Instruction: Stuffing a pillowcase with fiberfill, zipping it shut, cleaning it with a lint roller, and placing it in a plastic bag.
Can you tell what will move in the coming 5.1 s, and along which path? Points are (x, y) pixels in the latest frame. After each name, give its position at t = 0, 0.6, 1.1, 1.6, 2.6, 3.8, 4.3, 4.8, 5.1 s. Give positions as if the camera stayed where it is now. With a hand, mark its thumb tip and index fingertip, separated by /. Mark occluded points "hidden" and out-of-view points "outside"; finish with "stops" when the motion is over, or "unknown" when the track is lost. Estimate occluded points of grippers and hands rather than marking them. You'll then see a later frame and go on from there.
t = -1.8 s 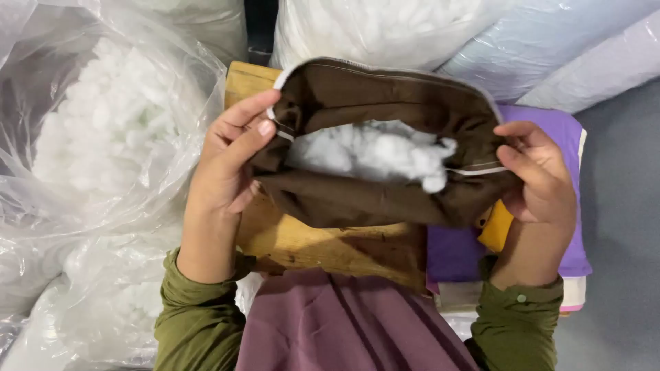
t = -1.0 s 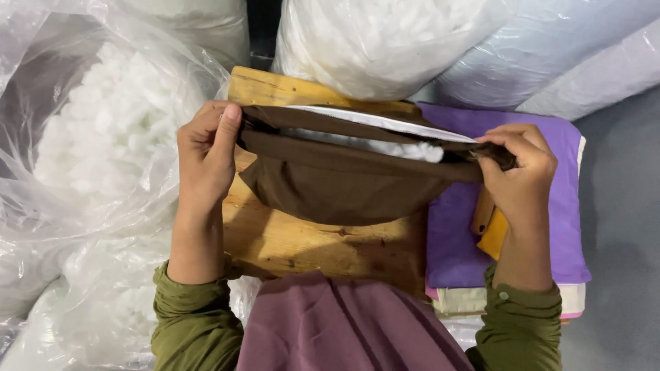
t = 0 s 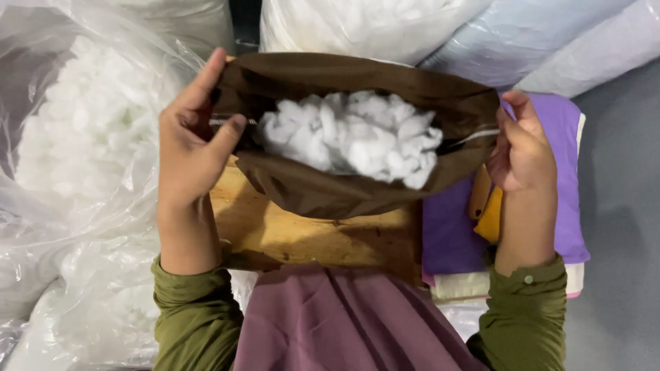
brown zippered pillowcase: (353, 136) (328, 145) stops
handful of white fiberfill: hidden hidden hidden hidden hidden hidden hidden (460, 46) (352, 133)
left hand: (241, 118)/(222, 53) (359, 145)/(370, 125) (289, 158)/(286, 157) (322, 181)/(336, 143) (349, 106)/(351, 88) unknown
right hand: (497, 112)/(507, 98) (396, 161)/(388, 161) (382, 169)/(373, 162) (352, 205)/(336, 178) (358, 38)/(347, 26) outside (428, 26)/outside (397, 116)/(414, 41) (355, 156)/(344, 110)

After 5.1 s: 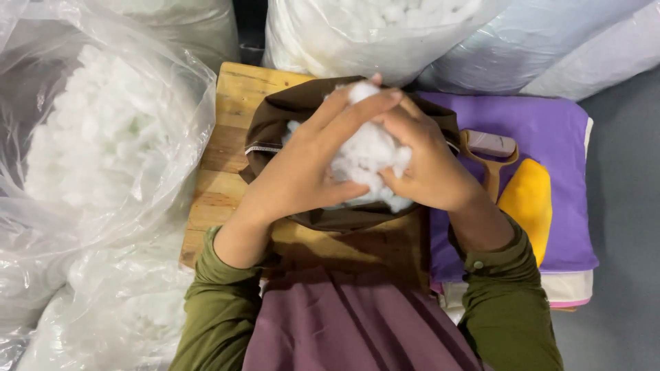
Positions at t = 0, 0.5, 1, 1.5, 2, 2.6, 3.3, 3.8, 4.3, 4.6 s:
handful of white fiberfill: (367, 139) (390, 149) (373, 154) (387, 147) (386, 155) (359, 158) (364, 148) (353, 152) (349, 147) (349, 164)
left hand: (370, 180)/(393, 96) (319, 155)/(325, 139) (357, 161)/(380, 118) (305, 140)/(336, 130) (344, 176)/(374, 124) (338, 171)/(353, 148) (374, 199)/(370, 102) (309, 164)/(330, 136) (285, 152)/(308, 121) (339, 188)/(351, 159)
right hand: (369, 161)/(359, 115) (418, 159)/(431, 135) (377, 164)/(376, 137) (436, 140)/(442, 144) (383, 160)/(386, 159) (368, 176)/(361, 142) (378, 174)/(391, 130) (388, 164)/(377, 151) (396, 162)/(426, 129) (369, 169)/(361, 164)

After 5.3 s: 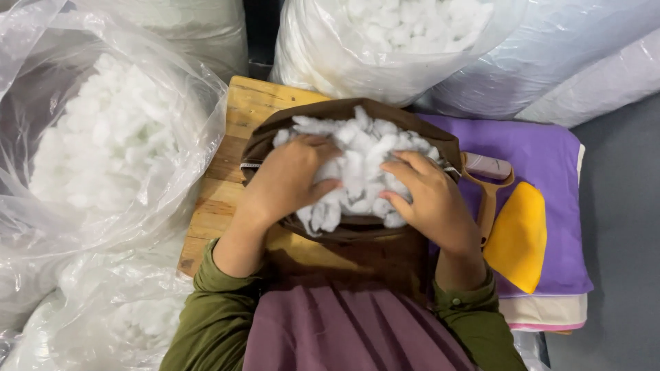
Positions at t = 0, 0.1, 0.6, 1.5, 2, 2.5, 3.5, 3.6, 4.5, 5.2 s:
brown zippered pillowcase: (351, 170) (351, 170) (351, 170) (376, 154) (358, 165) (369, 139) (359, 125) stops
handful of white fiberfill: hidden hidden hidden hidden hidden hidden hidden hidden (387, 95) (357, 132)
left hand: (333, 184)/(332, 154) (348, 195)/(352, 158) (290, 167)/(277, 135) (231, 108)/(239, 78) (280, 128)/(267, 117) (227, 84)/(210, 53) (311, 192)/(326, 95) (312, 208)/(334, 102) (415, 172)/(419, 1) (312, 154)/(337, 79)
right hand: (381, 194)/(381, 167) (367, 194)/(367, 165) (462, 163)/(462, 146) (526, 138)/(499, 136) (470, 150)/(461, 147) (532, 110)/(528, 120) outside (375, 27)/outside (393, 118)/(393, 107) (406, 153)/(429, 142)

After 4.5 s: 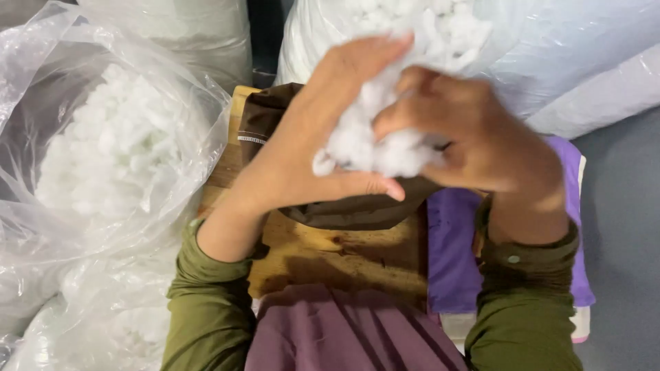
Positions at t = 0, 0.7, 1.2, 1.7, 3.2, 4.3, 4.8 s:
handful of white fiberfill: (376, 129) (352, 156) (343, 166) (340, 184) (333, 180) (342, 169) (348, 173)
left hand: (402, 204)/(404, 47) (308, 176)/(331, 108) (344, 178)/(343, 153) (325, 197)/(339, 178) (334, 185)/(330, 179) (329, 170)/(332, 162) (345, 199)/(350, 168)
right hand: (384, 147)/(383, 138) (399, 175)/(421, 166) (411, 159)/(402, 169) (394, 171)/(390, 175) (383, 171)/(377, 180) (348, 199)/(347, 186) (356, 205)/(353, 176)

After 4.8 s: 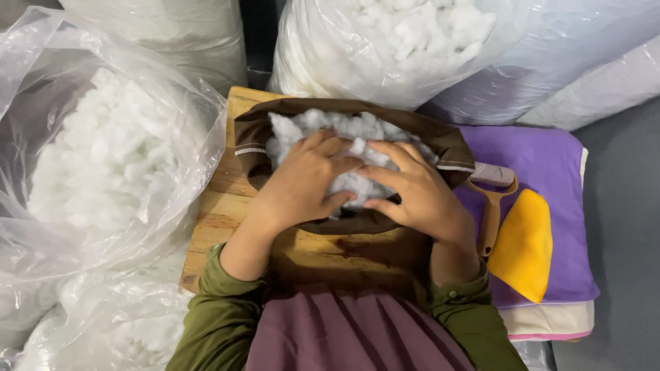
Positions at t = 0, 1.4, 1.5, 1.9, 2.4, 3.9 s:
clear plastic bag of fiberfill: (390, 49) (399, 40) (392, 38) (384, 31) (378, 32) (390, 42)
left hand: (352, 197)/(357, 165) (335, 29)/(328, 36) (324, 16)/(326, 18) (303, 25)/(313, 40) outside/(285, 7) (364, 173)/(335, 87)
right hand: (363, 203)/(360, 174) (467, 50)/(460, 59) (469, 51)/(461, 44) (455, 81)/(454, 66) (501, 55)/(459, 54) unknown

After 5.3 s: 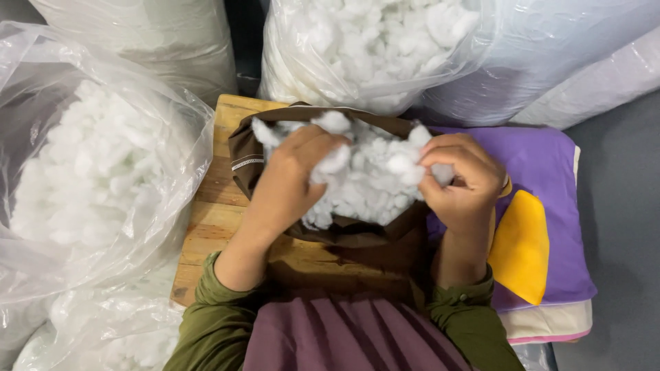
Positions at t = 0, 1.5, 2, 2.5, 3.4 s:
handful of white fiberfill: (376, 160) (352, 164) (351, 163) hidden hidden
left hand: (321, 174)/(354, 141) (319, 191)/(324, 178) (323, 160)/(342, 139) (312, 202)/(316, 185) (312, 170)/(305, 142)
right hand: (420, 161)/(419, 169) (383, 150)/(377, 140) (364, 214)/(356, 203) (399, 177)/(385, 170) (366, 79)/(353, 51)

